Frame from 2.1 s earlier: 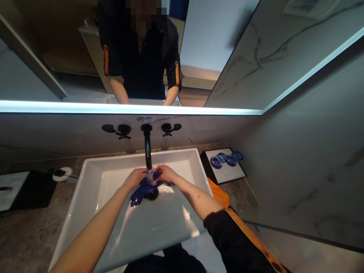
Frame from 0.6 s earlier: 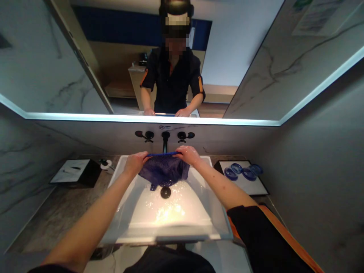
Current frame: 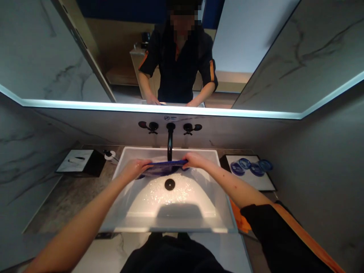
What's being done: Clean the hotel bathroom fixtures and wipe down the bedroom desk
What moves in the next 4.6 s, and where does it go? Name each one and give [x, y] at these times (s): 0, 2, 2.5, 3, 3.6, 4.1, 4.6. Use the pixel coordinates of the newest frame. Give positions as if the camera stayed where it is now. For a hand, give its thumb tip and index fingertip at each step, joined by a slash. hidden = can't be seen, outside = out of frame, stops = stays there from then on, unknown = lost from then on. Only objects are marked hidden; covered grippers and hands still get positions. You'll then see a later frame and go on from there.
left hand: [151, 166]/[152, 166] [159, 157]/[164, 163] unknown

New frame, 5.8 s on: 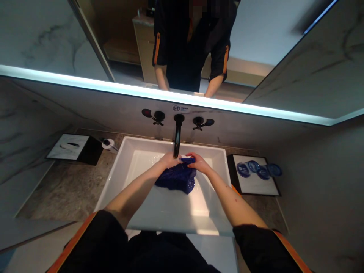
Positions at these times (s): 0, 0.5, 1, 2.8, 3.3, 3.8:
dark blue cloth: [179, 177] [162, 171] [184, 172] [164, 165] [156, 162] [165, 162]
left hand: [181, 163]/[180, 163] [153, 158]/[155, 155] [183, 164]/[185, 163] [177, 154]/[177, 156] [147, 148]/[149, 154] unknown

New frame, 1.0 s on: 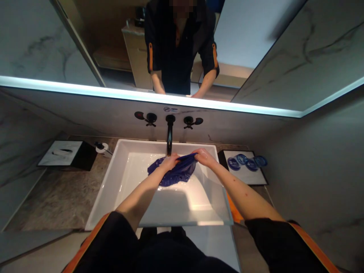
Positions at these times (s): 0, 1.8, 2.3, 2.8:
dark blue cloth: [178, 170] [159, 165] [151, 163] [159, 162]
left hand: [178, 162]/[179, 162] [171, 153]/[171, 155] [141, 150]/[144, 155] unknown
right hand: [197, 158]/[192, 160] [174, 153]/[170, 159] [153, 150]/[153, 154] [182, 153]/[184, 158]

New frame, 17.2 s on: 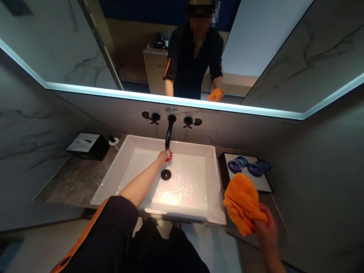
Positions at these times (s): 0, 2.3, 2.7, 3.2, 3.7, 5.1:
orange cloth: [243, 202] [180, 166] [167, 161] [198, 165] [159, 154] [166, 194]
left hand: [171, 153]/[171, 155] [116, 190]/[120, 193] [117, 187]/[118, 189] [119, 186]/[121, 189] [117, 184]/[119, 188] [122, 185]/[121, 181]
right hand: [251, 216]/[250, 207] [161, 164]/[161, 161] [151, 166]/[149, 159] [201, 156]/[204, 155] [150, 148]/[155, 144] [167, 194]/[162, 202]

